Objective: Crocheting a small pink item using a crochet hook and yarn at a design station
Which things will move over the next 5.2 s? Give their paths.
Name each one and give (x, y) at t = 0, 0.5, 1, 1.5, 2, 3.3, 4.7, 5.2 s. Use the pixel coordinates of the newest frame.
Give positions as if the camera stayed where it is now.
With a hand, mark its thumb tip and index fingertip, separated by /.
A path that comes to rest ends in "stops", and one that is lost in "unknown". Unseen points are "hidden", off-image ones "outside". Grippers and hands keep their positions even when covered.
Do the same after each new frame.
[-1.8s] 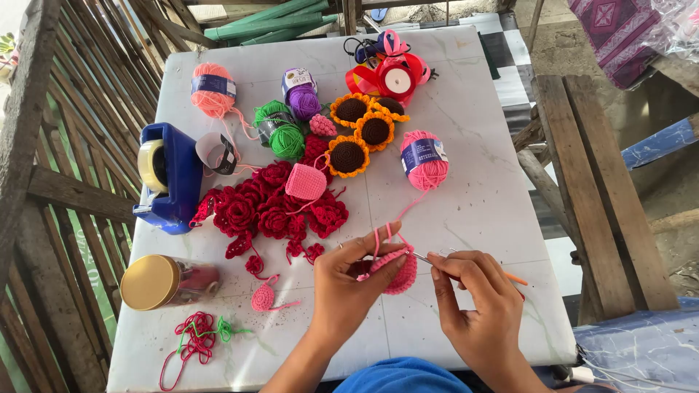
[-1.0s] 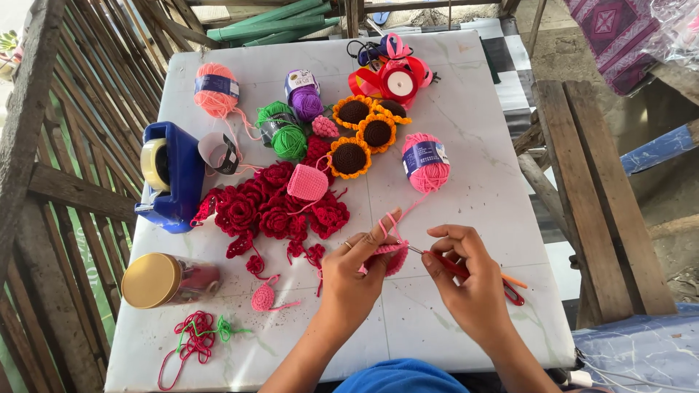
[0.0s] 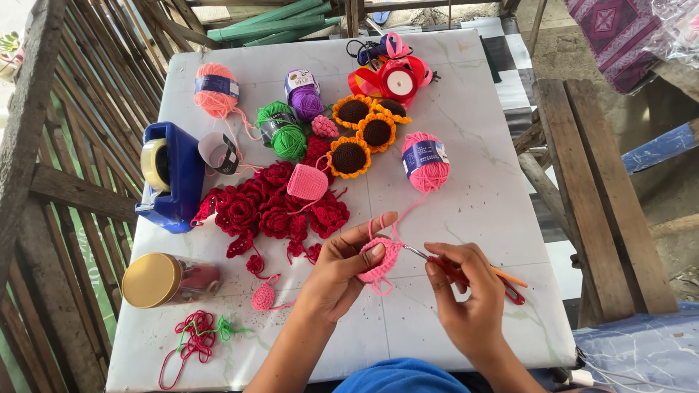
small pink crochet piece: (380, 260) (402, 262) (404, 262) (391, 260) (390, 257) (382, 258) (382, 262) (376, 250)
red-handled crochet hook: (441, 265) (430, 263) (423, 274) (434, 262) hidden (448, 262) (446, 265) (432, 258)
left hand: (383, 250)/(391, 217) (394, 264)/(395, 219) (391, 252)/(394, 215) (393, 258)/(392, 229) (403, 254)/(399, 229) (402, 259)/(371, 202) (376, 254)/(381, 217) (391, 253)/(385, 224)
right hand: (431, 264)/(428, 249) (417, 269)/(415, 260) (402, 278)/(419, 271) (441, 263)/(417, 248) (437, 253)/(411, 243) (457, 258)/(414, 249) (430, 263)/(420, 252) (428, 254)/(422, 242)

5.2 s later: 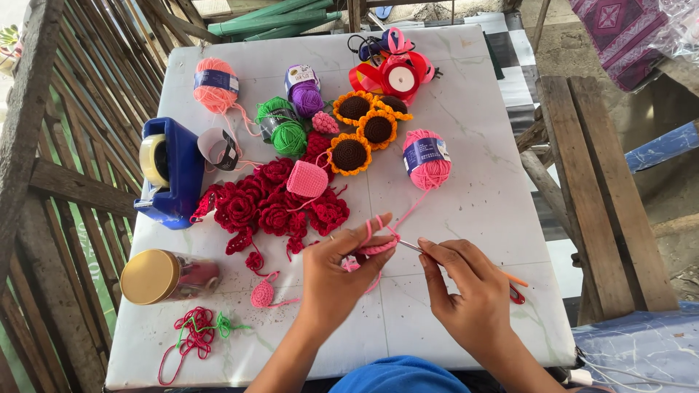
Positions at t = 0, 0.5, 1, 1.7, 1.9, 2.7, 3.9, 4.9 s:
small pink crochet piece: (376, 248) (384, 249) (384, 248) (388, 260) (371, 243) (389, 237) (388, 260) (379, 244)
red-handled crochet hook: (433, 257) (438, 262) (433, 261) (416, 277) (424, 250) (430, 272) (437, 263) (441, 253)
left hand: (391, 252)/(386, 222) (391, 250)/(384, 213) (391, 250)/(382, 217) (403, 259)/(391, 225) (386, 242)/(360, 202) (382, 251)/(412, 246) (396, 255)/(393, 218) (395, 240)/(377, 204)
right hand: (428, 253)/(422, 241) (427, 260)/(422, 247) (426, 257)/(421, 246) (417, 259)/(416, 241) (418, 251)/(420, 234) (426, 268)/(416, 242) (436, 264)/(417, 249) (435, 253)/(409, 232)

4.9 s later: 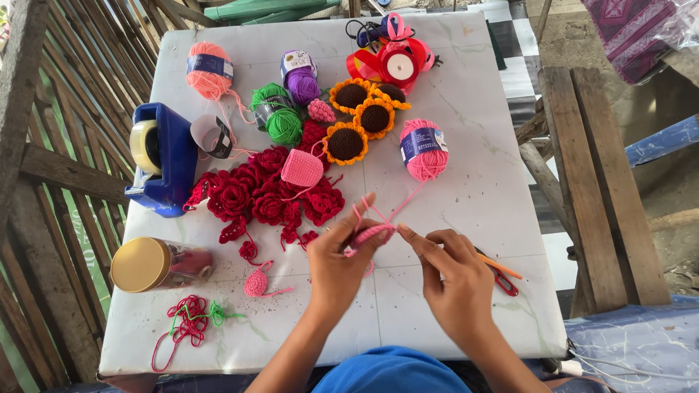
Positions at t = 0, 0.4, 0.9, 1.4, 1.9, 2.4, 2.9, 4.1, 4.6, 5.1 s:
small pink crochet piece: (372, 236) (390, 255) (388, 258) (386, 252) (393, 256) (385, 250) (380, 258) (392, 258) (391, 256) (384, 253)
red-handled crochet hook: (435, 247) (420, 258) (434, 263) (425, 267) (417, 271) (430, 261) (435, 257) (418, 256) (425, 257) (437, 261)
left hand: (389, 233)/(372, 196) (403, 255)/(397, 213) (397, 255)/(397, 219) (401, 248)/(400, 228) (402, 251)/(403, 227) (397, 253)/(390, 208) (384, 250)/(386, 206) (403, 254)/(396, 225) (404, 255)/(412, 220) (396, 250)/(394, 215)
right hand: (430, 246)/(403, 225) (419, 253)/(419, 240) (429, 263)/(410, 240) (443, 253)/(412, 239) (416, 254)/(418, 253) (428, 256)/(407, 235) (421, 257)/(420, 241) (418, 254)/(410, 249) (420, 249)/(411, 244) (433, 256)/(419, 234)

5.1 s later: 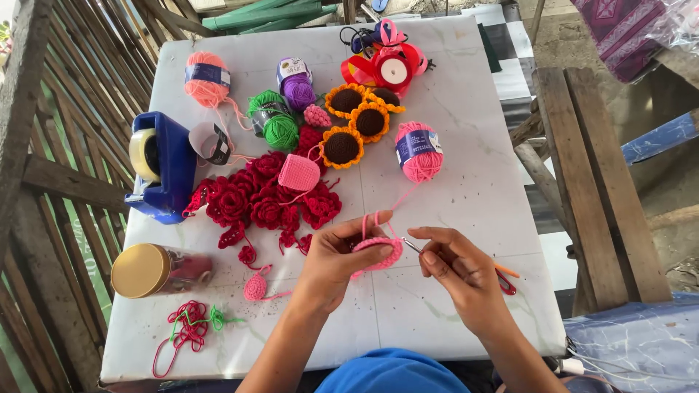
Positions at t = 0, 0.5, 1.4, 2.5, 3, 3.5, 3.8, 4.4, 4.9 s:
left hand: (390, 249)/(388, 215) (396, 247)/(391, 214) (385, 237)/(369, 194) (386, 248)/(369, 191) (397, 252)/(388, 221) (380, 235)/(360, 189) (396, 255)/(389, 210) (390, 258)/(389, 213) (405, 252)/(402, 228)
right hand: (427, 255)/(413, 233) (443, 254)/(412, 240) (422, 249)/(405, 223) (437, 254)/(405, 240) (431, 250)/(403, 241) (423, 251)/(401, 235) (416, 251)/(422, 243) (434, 260)/(411, 244) (428, 251)/(410, 245)

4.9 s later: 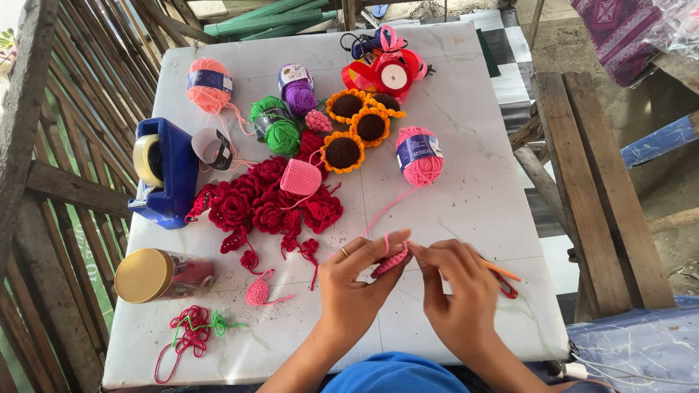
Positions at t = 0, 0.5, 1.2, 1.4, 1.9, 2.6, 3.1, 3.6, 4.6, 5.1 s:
small pink crochet piece: (390, 262) (381, 251) (380, 264) (383, 270) (379, 257) (368, 237) (375, 253) (375, 262) (371, 251) (382, 263)
red-handled crochet hook: (435, 262) (433, 260) (435, 261) (432, 266) (433, 261) (423, 246) (425, 255) (423, 259) (413, 253) (417, 261)
left hand: (406, 256)/(402, 232) (386, 245)/(386, 242) (381, 255)/(388, 221) (390, 265)/(393, 231) (390, 253)/(386, 225) (373, 232)/(363, 203) (382, 247)/(376, 218) (387, 261)/(380, 229) (386, 248)/(379, 233) (394, 260)/(387, 226)
right hand: (429, 255)/(411, 248) (423, 257)/(402, 243) (424, 259)/(419, 248) (429, 262)/(421, 249) (440, 251)/(404, 245) (421, 246)/(391, 230) (405, 247)/(407, 239) (414, 253)/(395, 245) (411, 251)/(401, 246) (407, 256)/(414, 230)

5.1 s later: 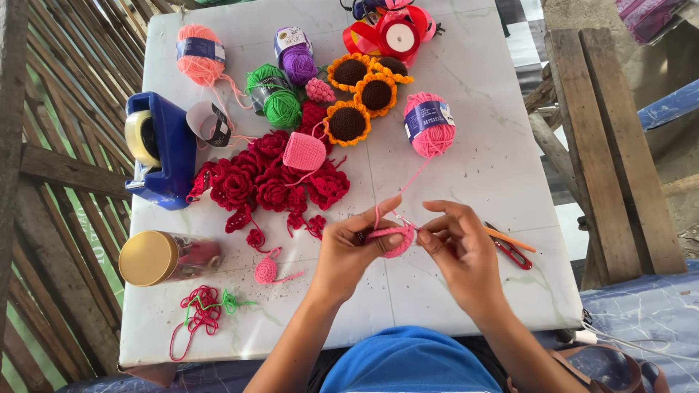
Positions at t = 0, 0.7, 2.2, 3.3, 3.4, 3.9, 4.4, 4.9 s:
small pink crochet piece: (393, 240) (387, 242) (385, 243) (383, 232) (386, 238) (384, 227) (380, 239) (380, 239)
red-handled crochet hook: (430, 237) (440, 239) (445, 237) (440, 230) (441, 232) (446, 242) (442, 238) (439, 238)
left hand: (406, 237)/(398, 202) (398, 238)/(392, 210) (382, 232)/(386, 211) (404, 232)/(398, 214) (406, 234)/(401, 215) (394, 223)/(385, 196) (378, 229)/(380, 203) (391, 236)/(385, 206)
right hand: (420, 233)/(427, 205) (438, 233)/(416, 228) (430, 234)/(431, 214) (449, 225)/(412, 224) (445, 228)/(411, 221) (427, 231)/(407, 223) (424, 233)/(424, 225) (435, 231)/(409, 226)

